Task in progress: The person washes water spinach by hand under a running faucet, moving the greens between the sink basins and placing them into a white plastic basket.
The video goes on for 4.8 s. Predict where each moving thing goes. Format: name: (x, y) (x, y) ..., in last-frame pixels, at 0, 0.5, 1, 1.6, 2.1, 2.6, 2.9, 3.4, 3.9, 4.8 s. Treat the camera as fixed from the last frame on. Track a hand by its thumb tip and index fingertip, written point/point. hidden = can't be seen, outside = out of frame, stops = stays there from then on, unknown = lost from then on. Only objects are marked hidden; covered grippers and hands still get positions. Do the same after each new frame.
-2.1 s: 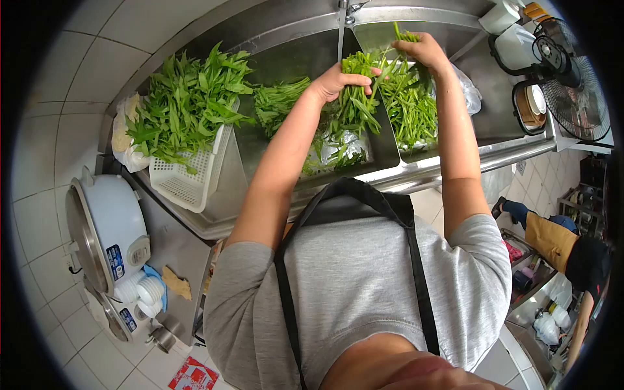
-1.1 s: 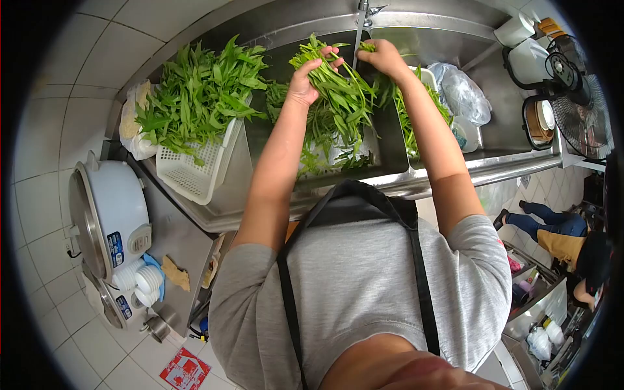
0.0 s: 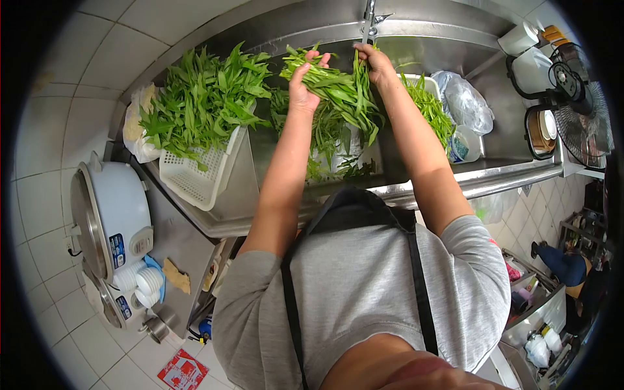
large bunch of water spinach: (331, 84) (333, 79) (362, 72) (326, 73) (318, 66) (325, 72) (333, 71) (326, 73) (338, 74) (349, 67)
small bunch of water spinach: (363, 75) (371, 64) (419, 66) (379, 67) (378, 62) (366, 59) (364, 60) (369, 62) (381, 63) (380, 57)
left hand: (308, 62)/(316, 52) (322, 54)/(332, 44) (359, 37)/(356, 34) (327, 41)/(329, 43) (313, 41)/(313, 37) (304, 43)/(308, 44) (309, 40)/(315, 43) (299, 49)/(305, 48) (330, 47)/(332, 44) (345, 41)/(351, 40)
right hand: (354, 42)/(354, 45) (342, 44)/(342, 47) (403, 65)/(406, 56) (355, 60)/(356, 57) (356, 50)/(362, 50) (344, 50)/(347, 44) (348, 52)/(346, 44) (366, 32)/(363, 34) (358, 59)/(360, 58) (354, 37)/(358, 30)

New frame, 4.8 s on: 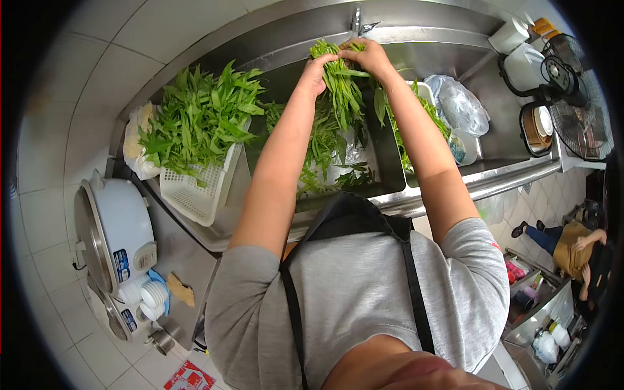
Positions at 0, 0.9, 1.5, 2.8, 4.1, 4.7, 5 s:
large bunch of water spinach: (338, 80) (334, 79) (317, 88) (323, 86) (333, 80) (343, 85) (341, 77)
small bunch of water spinach: (369, 68) (372, 65) (370, 62) (367, 64) (371, 66) (376, 66) (382, 62)
left hand: (333, 54)/(339, 52) (328, 52)/(334, 45) (329, 60)/(327, 60) (332, 54)/(331, 55) (338, 49)/(338, 48) (345, 53)/(349, 54) (337, 43)/(338, 45)
right hand: (341, 50)/(346, 42) (350, 42)/(347, 46) (356, 38)/(355, 39) (343, 48)/(342, 45) (348, 49)/(350, 49) (355, 39)/(360, 44) (358, 41)/(362, 37)

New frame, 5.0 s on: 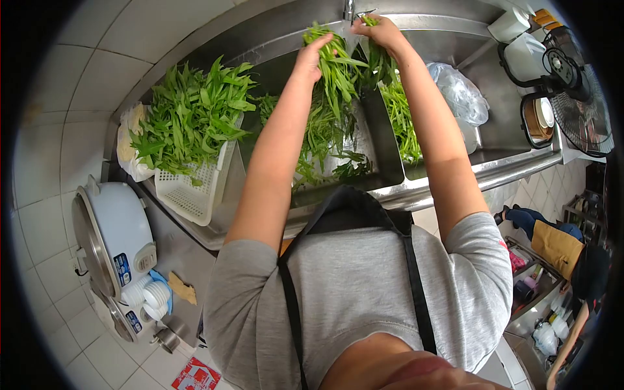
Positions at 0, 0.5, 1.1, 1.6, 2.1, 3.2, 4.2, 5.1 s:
large bunch of water spinach: (334, 68) (308, 75) (316, 72) (310, 72) (314, 71) (329, 73) (341, 60) (327, 62)
small bunch of water spinach: (377, 52) (368, 53) (359, 53) (361, 59) (358, 64) (372, 65) (376, 68) (370, 50)
left hand: (330, 33)/(331, 35) (311, 40)/(309, 42) (314, 37)/(312, 39) (288, 42)/(290, 44) (290, 39)/(294, 42) (321, 35)/(328, 38) (338, 27)/(347, 25) (334, 31)/(332, 35)
right hand: (352, 31)/(356, 26) (351, 44)/(350, 40) (335, 35)/(335, 34) (339, 39)/(343, 40) (323, 49)/(327, 46) (337, 52)/(337, 46) (353, 51)/(358, 44) (347, 37)/(351, 33)

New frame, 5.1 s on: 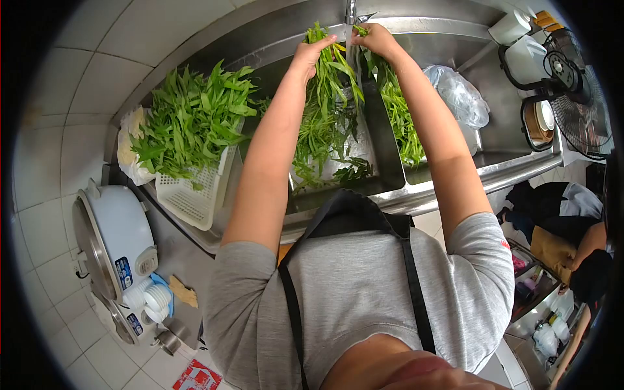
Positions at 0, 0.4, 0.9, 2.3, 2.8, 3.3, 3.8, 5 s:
large bunch of water spinach: (329, 66) (320, 69) (305, 79) (297, 101) (294, 85) (305, 76) (325, 71) (308, 80)
small bunch of water spinach: (371, 55) (365, 65) (373, 63) (339, 64) (346, 66) (352, 65) (364, 62) (364, 59)
left hand: (335, 35)/(333, 39) (327, 32)/(323, 34) (305, 43)/(304, 44) (296, 55)/(289, 55) (300, 47)/(297, 54) (304, 37)/(308, 43) (307, 44)/(318, 31) (310, 41)/(310, 43)
right hand: (349, 42)/(352, 37) (341, 51)/(342, 47) (373, 24)/(369, 28) (329, 35)/(320, 38) (337, 36)/(329, 43) (323, 53)/(326, 52) (332, 48)/(339, 41) (356, 29)/(355, 33)

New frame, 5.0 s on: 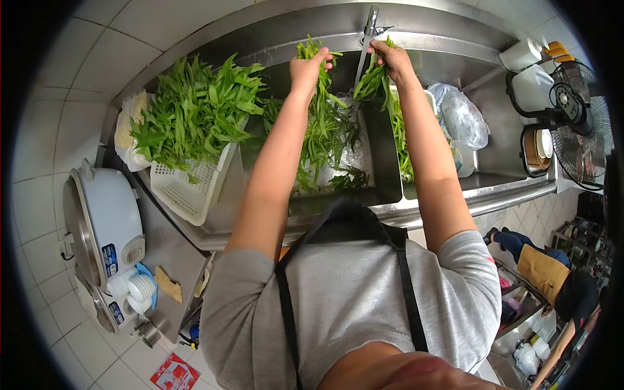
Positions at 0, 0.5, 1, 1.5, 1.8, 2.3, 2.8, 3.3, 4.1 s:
large bunch of water spinach: (320, 86) (320, 111) (350, 113) (332, 113) (330, 117) (323, 133) (325, 131) (326, 131) (319, 131)
small bunch of water spinach: (377, 71) (399, 54) (432, 102) (382, 124) (388, 122) (382, 111) (370, 110) (359, 111) (363, 119)
left hand: (327, 47)/(327, 49) (310, 72)/(314, 72) (340, 87)/(351, 71) (318, 82)/(326, 82) (313, 84)/(319, 84) (324, 94)/(329, 99) (321, 94)/(328, 96) (315, 90)/(321, 93) (316, 97)/(311, 96)
right hand: (373, 40)/(372, 44) (386, 20)/(384, 15) (415, 91)/(417, 78) (355, 119)/(359, 103) (356, 112)/(358, 89) (356, 99)/(358, 95) (342, 98)/(344, 90) (351, 80)/(349, 83) (338, 119)/(338, 106)

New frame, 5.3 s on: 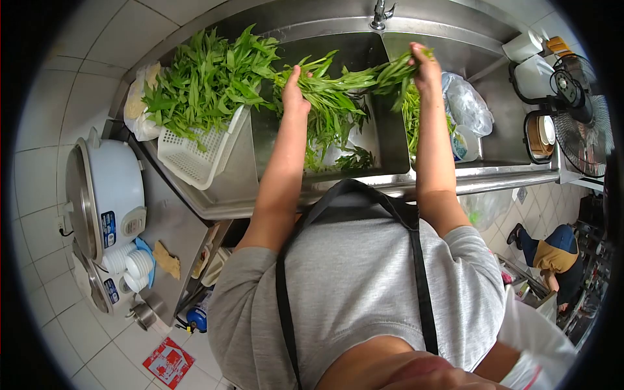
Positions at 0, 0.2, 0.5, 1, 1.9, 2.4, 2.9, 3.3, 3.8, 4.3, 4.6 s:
large bunch of water spinach: (324, 94) (327, 94) (333, 92) (329, 98) (327, 101) (331, 98) (336, 99) (329, 97) (332, 93) (333, 104) (342, 110)
small bunch of water spinach: (403, 71) (422, 68) (387, 84) (386, 70) (376, 82) (375, 90) (369, 85) (385, 81) (369, 94) (368, 79) (376, 81)
left hand: (297, 64)/(302, 66) (292, 68)/(303, 69) (308, 62)/(318, 62) (314, 65)/(314, 66) (320, 61)/(320, 63) (316, 62)/(320, 64) (330, 63)/(332, 65) (313, 65)/(317, 66) (307, 66)/(320, 65) (316, 77)/(318, 76) (327, 79)/(326, 84)
right hand: (415, 43)/(412, 41) (418, 47)/(415, 47) (367, 70)/(368, 61) (368, 61)/(368, 52) (358, 75)/(355, 67) (353, 76)/(350, 70) (350, 65)/(349, 66) (398, 48)/(392, 46) (354, 86)/(356, 77) (356, 80)/(356, 72) (363, 80)/(364, 70)

